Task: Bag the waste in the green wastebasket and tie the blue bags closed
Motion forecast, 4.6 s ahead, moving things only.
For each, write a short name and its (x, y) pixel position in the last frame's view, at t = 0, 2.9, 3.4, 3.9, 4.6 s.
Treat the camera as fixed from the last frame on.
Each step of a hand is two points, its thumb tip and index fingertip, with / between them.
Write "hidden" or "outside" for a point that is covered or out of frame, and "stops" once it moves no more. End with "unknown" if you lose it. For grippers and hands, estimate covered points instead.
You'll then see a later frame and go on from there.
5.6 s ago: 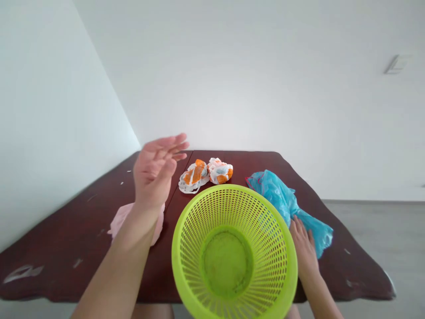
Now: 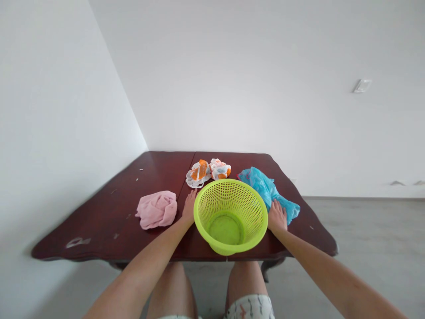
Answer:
blue drawstring trash bag: hidden (271, 237) (271, 237) (272, 247) outside
blue drawstring trash bag: (264, 190) (286, 181) (279, 195) (290, 206) (290, 206)
right hand: (266, 210)/(270, 200) (297, 165)/(299, 166) (271, 201)/(271, 195) (276, 241)/(272, 242) (237, 273)/(234, 278)

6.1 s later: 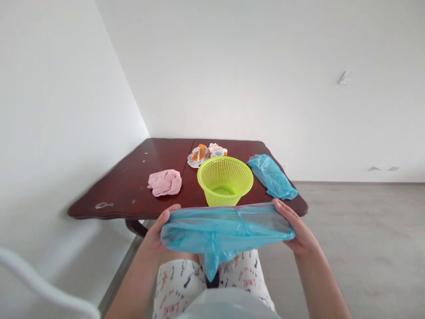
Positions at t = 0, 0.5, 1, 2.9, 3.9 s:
blue drawstring trash bag: (226, 230) (215, 239) (240, 71) (227, 191) (226, 180)
right hand: (273, 201)/(273, 208) (272, 196)/(277, 210) outside/(353, 7) (210, 177)/(215, 174) (232, 162)/(231, 159)

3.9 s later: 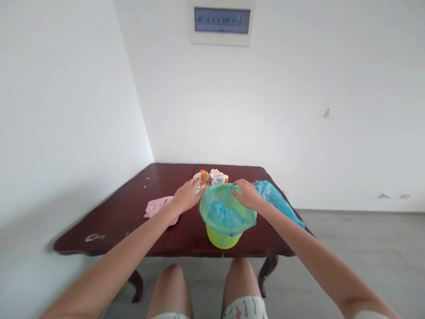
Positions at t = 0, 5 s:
right hand: (233, 191)/(232, 187) (161, 290)/(157, 276)

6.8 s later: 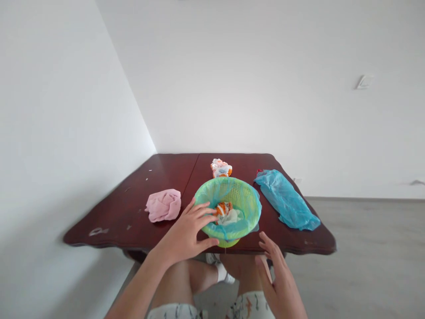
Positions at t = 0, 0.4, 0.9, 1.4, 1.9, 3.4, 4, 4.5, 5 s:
blue drawstring trash bag: (229, 206) (226, 207) (225, 207) (227, 208) (226, 204) (222, 204) (224, 192) (214, 224) (214, 225)
left hand: (218, 241)/(222, 219) (198, 230)/(203, 226) (208, 234)/(216, 232) (224, 233)/(228, 226) (213, 222)/(218, 224) (189, 183)/(194, 184) (198, 158)/(201, 162) (181, 209)/(180, 199) (160, 196)/(163, 216)
right hand: (260, 259)/(261, 236) (257, 232)/(254, 219) (257, 230)/(249, 224) (250, 218)/(244, 217) (243, 214)/(239, 216) (262, 187)/(260, 188) (254, 168)/(251, 168) (252, 262)/(264, 273) (276, 244)/(280, 241)

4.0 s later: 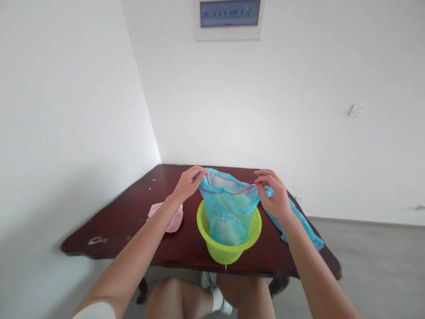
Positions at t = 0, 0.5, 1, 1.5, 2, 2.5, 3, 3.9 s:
blue drawstring trash bag: (228, 206) (218, 237) (219, 238) (218, 230) (222, 225) (231, 227) (230, 236) (231, 243)
left hand: (205, 172)/(208, 176) (187, 220)/(186, 211) (171, 206)/(170, 226) (153, 202)/(159, 191) (165, 186)/(164, 184) (160, 193)/(205, 189) (150, 211)/(171, 219) (220, 216)/(217, 177)
right hand: (257, 184)/(254, 184) (255, 277)/(267, 289) (279, 260)/(282, 258) (292, 246)/(284, 235) (302, 260)/(278, 231) (311, 250)/(296, 220) (323, 234)/(290, 230) (259, 207)/(254, 192)

